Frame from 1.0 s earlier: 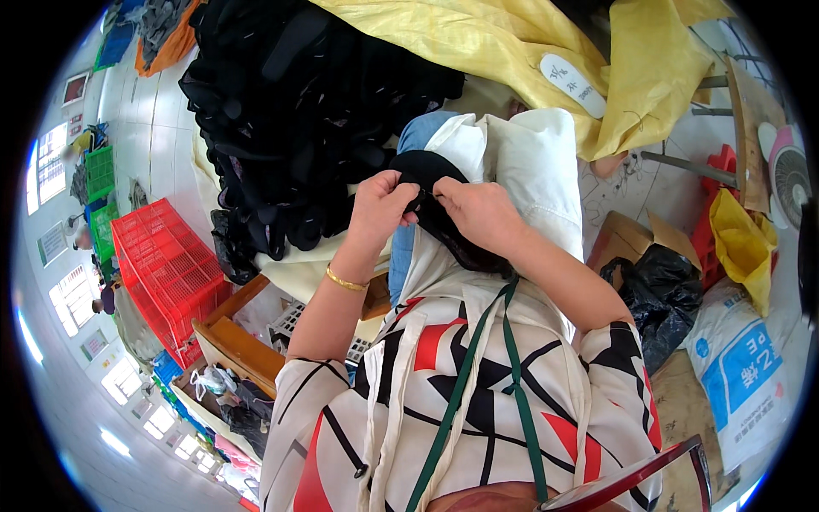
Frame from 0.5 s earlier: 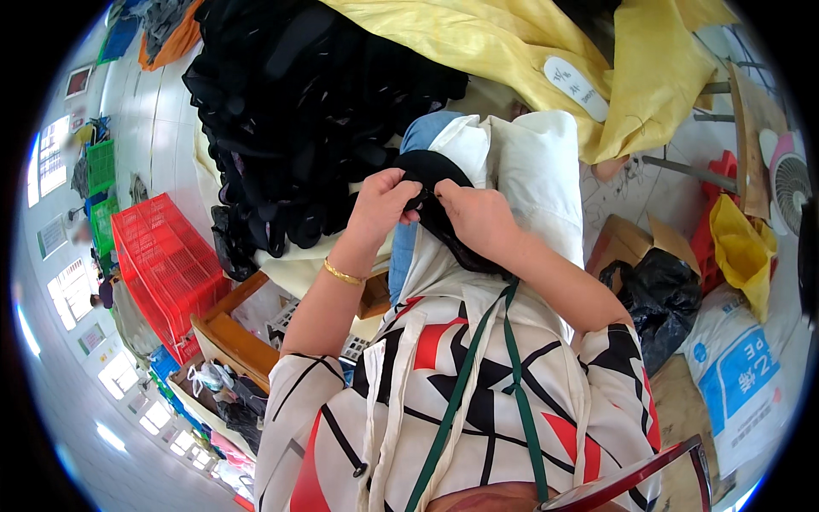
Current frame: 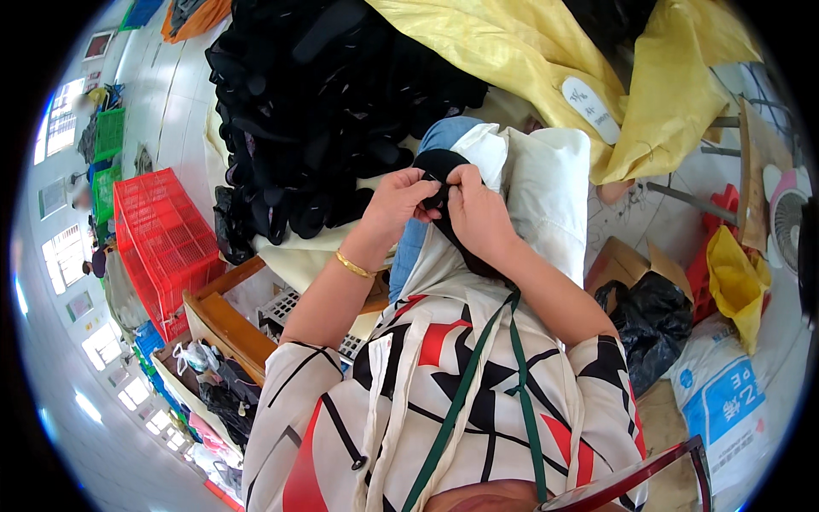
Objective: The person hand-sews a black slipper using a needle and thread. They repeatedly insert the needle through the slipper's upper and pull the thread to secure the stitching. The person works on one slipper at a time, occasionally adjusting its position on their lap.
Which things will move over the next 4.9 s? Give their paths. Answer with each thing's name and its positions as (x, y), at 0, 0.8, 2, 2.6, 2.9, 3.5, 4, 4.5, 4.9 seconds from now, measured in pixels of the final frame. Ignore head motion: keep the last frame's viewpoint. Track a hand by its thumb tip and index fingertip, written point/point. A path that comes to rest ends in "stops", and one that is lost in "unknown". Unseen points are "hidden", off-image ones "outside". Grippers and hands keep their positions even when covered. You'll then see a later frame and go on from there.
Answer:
black slipper: (448, 218) (468, 216) (468, 221) (447, 248) (468, 267) (473, 272) (472, 272) (470, 266) (469, 264)
sewing needle with black thread: (433, 178) (499, 150) (475, 140) (506, 220) (516, 250) (522, 256) (507, 240) (501, 231) (494, 234)
left hand: (436, 183)/(438, 188) (443, 181)/(438, 191) (453, 204)/(446, 178) (469, 203)/(477, 196) (486, 229)/(496, 225) (510, 246)/(494, 250) (501, 250)/(491, 252) (494, 233)/(488, 237) (491, 233)/(488, 237)
right hand: (455, 191)/(458, 180) (515, 125)/(509, 138) (484, 122)/(472, 140) (527, 194)/(522, 217) (532, 245)/(528, 266) (517, 272)/(520, 269) (519, 243)/(517, 239) (519, 246)/(517, 243) (506, 237)/(507, 232)

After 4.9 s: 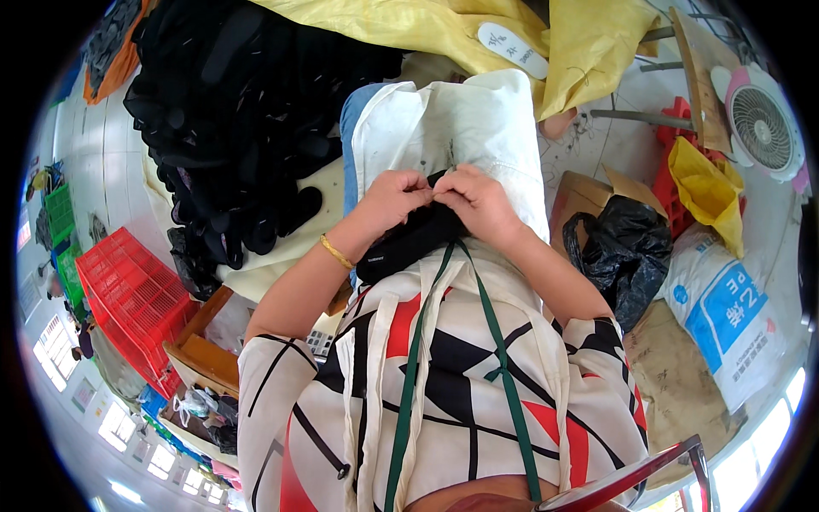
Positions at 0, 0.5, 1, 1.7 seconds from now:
sewing needle with black thread: (433, 193) (515, 187) (544, 191) (498, 269)
right hand: (446, 193)/(445, 188) (522, 184)/(523, 183) (548, 196)/(544, 199) (500, 280)/(497, 282)

